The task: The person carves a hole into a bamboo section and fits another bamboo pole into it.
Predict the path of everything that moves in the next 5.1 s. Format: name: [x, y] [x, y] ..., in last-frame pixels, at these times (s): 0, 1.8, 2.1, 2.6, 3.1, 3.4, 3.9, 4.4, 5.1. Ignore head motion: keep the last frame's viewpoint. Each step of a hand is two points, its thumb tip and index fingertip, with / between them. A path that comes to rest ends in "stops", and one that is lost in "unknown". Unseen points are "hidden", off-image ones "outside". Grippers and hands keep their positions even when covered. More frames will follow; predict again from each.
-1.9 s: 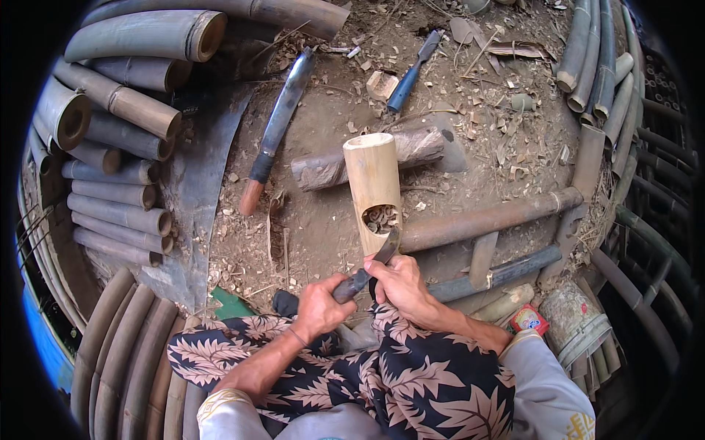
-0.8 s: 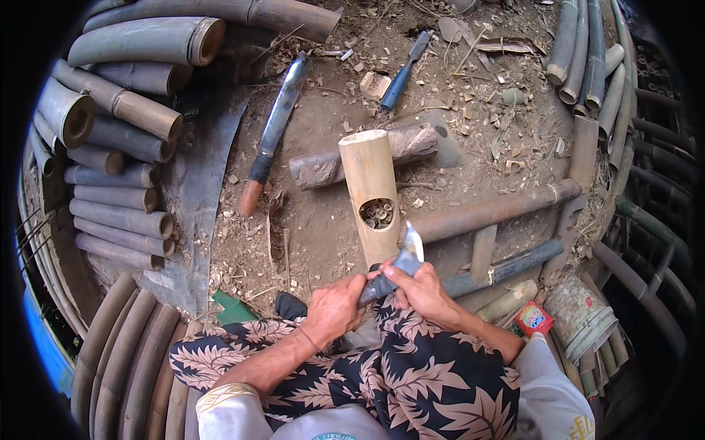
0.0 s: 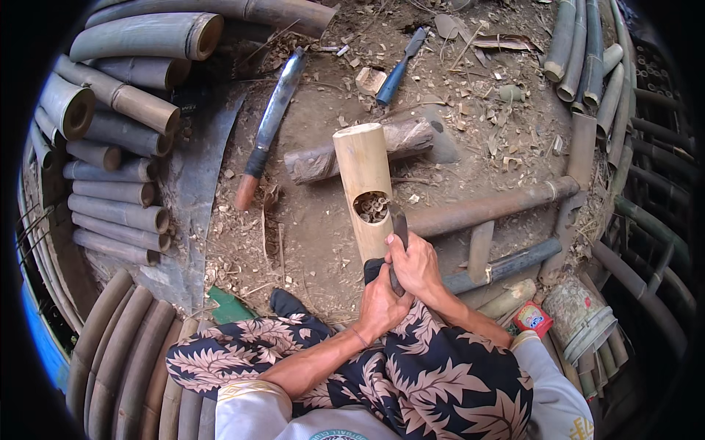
curved carving knife with dark handle: [399, 255] [464, 184] [448, 251] [406, 282] [418, 261] [421, 274] [403, 273] [434, 240] [405, 157]
left hand: [407, 290]/[393, 267] [391, 224]/[359, 195] [388, 232]/[363, 195] [390, 231]/[365, 197] [401, 215]/[360, 199] [382, 233]/[361, 197] [382, 229]/[357, 196] [382, 230]/[356, 199] [377, 205]/[365, 203]
right hand: [392, 238]/[393, 247] [458, 160]/[461, 162] [422, 258]/[430, 247] [400, 309]/[393, 300] [411, 278]/[408, 276] [414, 302]/[408, 294] [402, 298]/[395, 294] [409, 246]/[423, 229] [380, 147]/[386, 144]

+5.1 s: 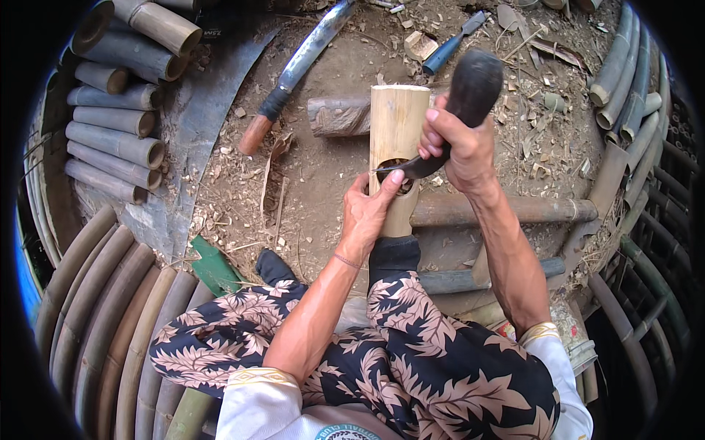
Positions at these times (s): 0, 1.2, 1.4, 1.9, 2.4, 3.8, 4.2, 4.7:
curved carving knife with dark handle: [452, 130] [459, 211] [470, 135] [477, 256] [466, 246] [441, 199] [456, 125] [409, 247]
left hand: [403, 178]/[384, 174] [394, 200]/[384, 173] [401, 204]/[388, 175] [466, 304]/[428, 268] [465, 290]/[457, 250] [439, 181]/[454, 198] [375, 172]/[409, 172] [369, 293]/[368, 245]
right hand: [428, 112]/[433, 111] [427, 206]/[438, 199] [446, 118]/[452, 109] [472, 258]/[468, 240] [467, 267]/[468, 226] [454, 217]/[450, 189] [424, 180]/[426, 174] [412, 227]/[395, 235]

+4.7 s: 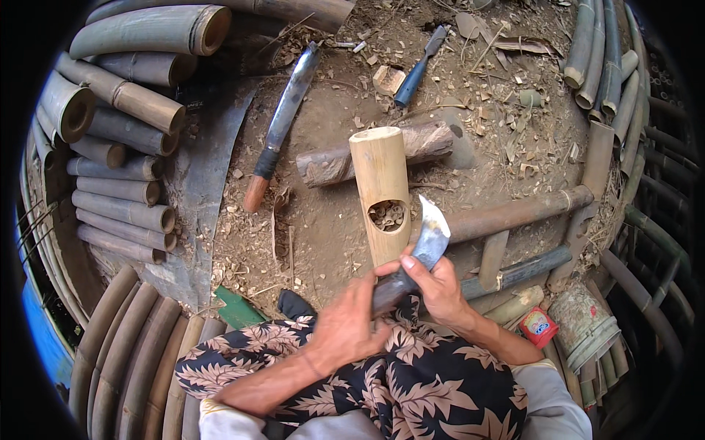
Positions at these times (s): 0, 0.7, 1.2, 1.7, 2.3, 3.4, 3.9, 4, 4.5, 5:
curved carving knife with dark handle: [408, 275] [363, 274] [392, 279] [351, 260] [389, 212] [433, 255] [419, 229] [430, 234] [416, 221] [429, 249]
left hand: [379, 320]/[372, 278] [320, 302]/[328, 271] [387, 315]/[381, 289] [347, 284]/[336, 268] [364, 197]/[354, 196] [435, 233]/[429, 254] [410, 210]/[426, 208] [425, 214]/[435, 220] [403, 203]/[418, 213] [432, 270]/[432, 263]
right hand: [406, 259]/[394, 267] [377, 261]/[361, 257] [392, 255]/[390, 265] [349, 247]/[345, 257] [409, 206]/[386, 200] [435, 272]/[430, 248] [436, 243]/[419, 217] [442, 248]/[430, 227] [434, 233]/[440, 227] [430, 253]/[442, 239]

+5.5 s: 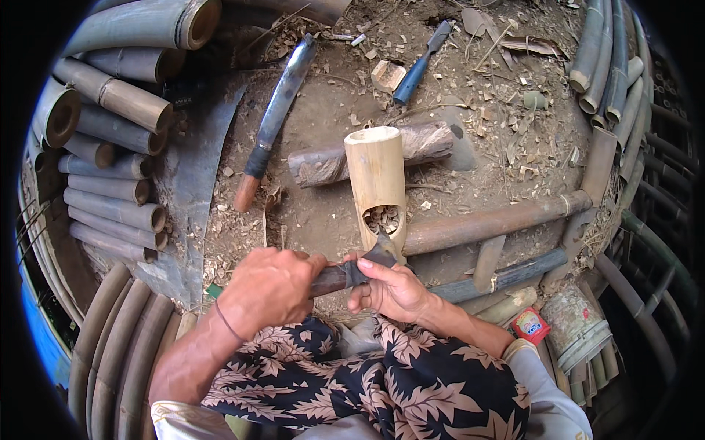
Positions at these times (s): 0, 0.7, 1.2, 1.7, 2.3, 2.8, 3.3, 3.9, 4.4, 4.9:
curved carving knife with dark handle: [347, 274] [451, 264] [420, 260] [381, 268] [452, 196] [446, 246] [507, 122] [516, 143] stops
long dark bamboo pole: [618, 57] [618, 57] [618, 57] [618, 57] [618, 57] [618, 57] [618, 57] [620, 54] [624, 52] [578, 182]
left hand: [306, 298]/[305, 276] [459, 291]/[450, 250] [410, 245]/[426, 264] [379, 244]/[363, 265] [380, 217]/[408, 224] [409, 296]/[403, 273] [395, 114]/[373, 100] [395, 146]/[382, 126] [413, 122]/[396, 104] [343, 347]/[331, 286]
right hand: [367, 262]/[344, 262] [455, 274]/[453, 241] [427, 278]/[430, 257] [369, 276]/[379, 264] [420, 235]/[421, 222] [445, 250]/[444, 237] [505, 120]/[516, 112] [590, 87]/[609, 110] [534, 118]/[501, 109] [545, 193]/[520, 166]

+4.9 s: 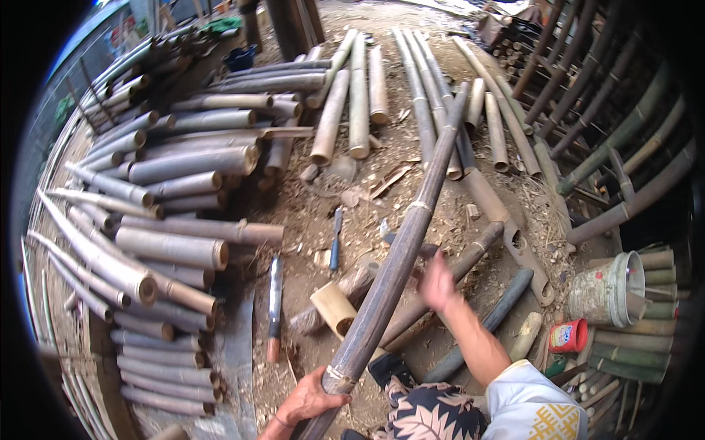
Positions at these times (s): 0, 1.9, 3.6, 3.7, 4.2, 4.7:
curved carving knife with dark handle: [423, 250] [423, 250] [423, 250] [423, 250] [397, 247] [386, 333]
long dark bamboo pole: [405, 236] [417, 393] [265, 217] [165, 284] [282, 427] [280, 410]
left hand: [347, 396]/[334, 370] [440, 388]/[403, 343] [399, 364]/[363, 326] [409, 362]/[370, 334] [413, 386]/[335, 339] [409, 388]/[334, 340]

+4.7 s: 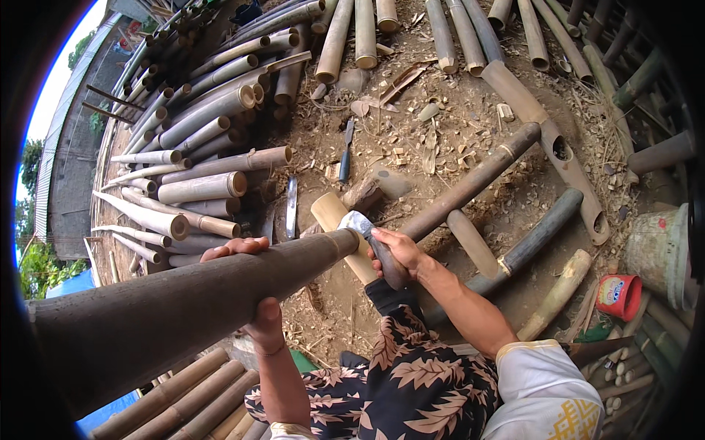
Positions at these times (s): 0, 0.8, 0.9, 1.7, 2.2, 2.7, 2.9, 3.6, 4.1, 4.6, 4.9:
curved carving knife with dark handle: [378, 249] [408, 256] [406, 263] [527, 262] hidden hidden hidden hidden hidden hidden [505, 279]
long dark bamboo pole: [187, 302] [160, 281] [162, 278] [163, 244] [341, 129] [302, 287] [294, 252] [291, 199] [380, 120] [416, 80] [432, 24]
left hand: [275, 304]/[221, 241] [279, 292]/[230, 238] [283, 289]/[230, 235] [265, 279]/[239, 235] [343, 254]/[286, 219] [354, 269]/[306, 238] [340, 261]/[295, 227] [371, 316]/[330, 253] [376, 350]/[355, 313] [420, 257]/[401, 219] [359, 269]/[358, 260]
right hand: [375, 230]/[369, 237] [414, 265]/[407, 249] [411, 270]/[400, 262] [509, 269]/[534, 255] [335, 332]/[338, 167] [294, 367]/[257, 250] [241, 322]/[231, 200] [142, 216]/[201, 98] [389, 143]/[388, 156] [414, 180]/[435, 180] [479, 70]/[496, 63]

